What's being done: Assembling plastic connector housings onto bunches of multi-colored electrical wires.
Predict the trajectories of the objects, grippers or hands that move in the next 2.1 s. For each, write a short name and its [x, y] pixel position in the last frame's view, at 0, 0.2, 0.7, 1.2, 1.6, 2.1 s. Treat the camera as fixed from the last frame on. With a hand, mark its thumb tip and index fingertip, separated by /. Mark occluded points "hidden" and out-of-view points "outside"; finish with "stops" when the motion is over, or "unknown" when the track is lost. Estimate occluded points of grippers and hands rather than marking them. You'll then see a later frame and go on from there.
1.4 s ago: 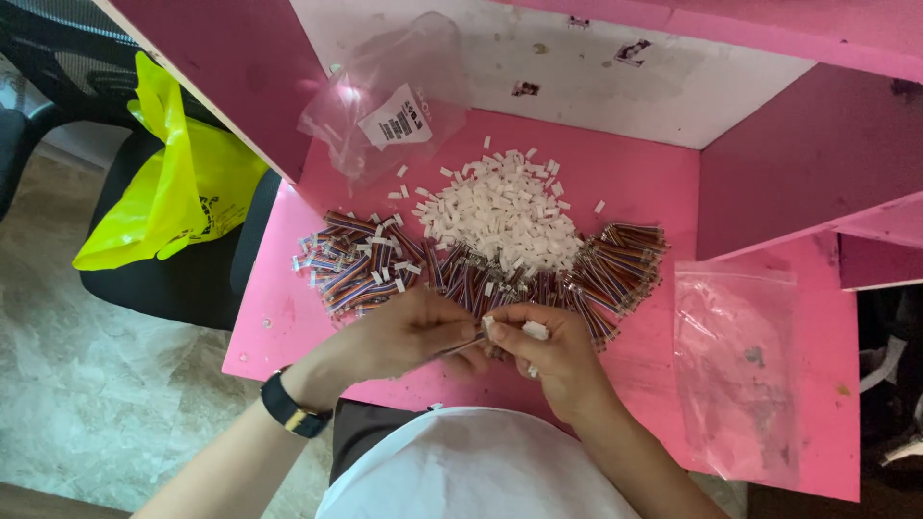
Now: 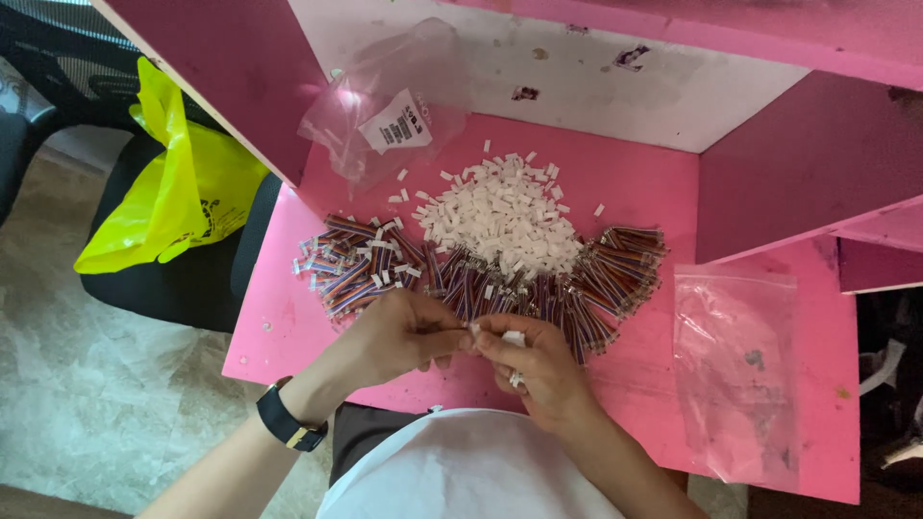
handful of white connector housings: [513, 343] [514, 343] [516, 347] [518, 334] [567, 319] [552, 321]
left hand: [463, 345]/[460, 359] [449, 345]/[451, 366] [464, 352]/[456, 374] [457, 327]/[463, 343] [423, 310]/[406, 285] [431, 288]/[416, 294]
right hand: [482, 343]/[473, 329] [482, 345]/[475, 329] [481, 350]/[474, 340] [482, 325]/[477, 317] [566, 294]/[558, 279] [559, 286]/[539, 263]

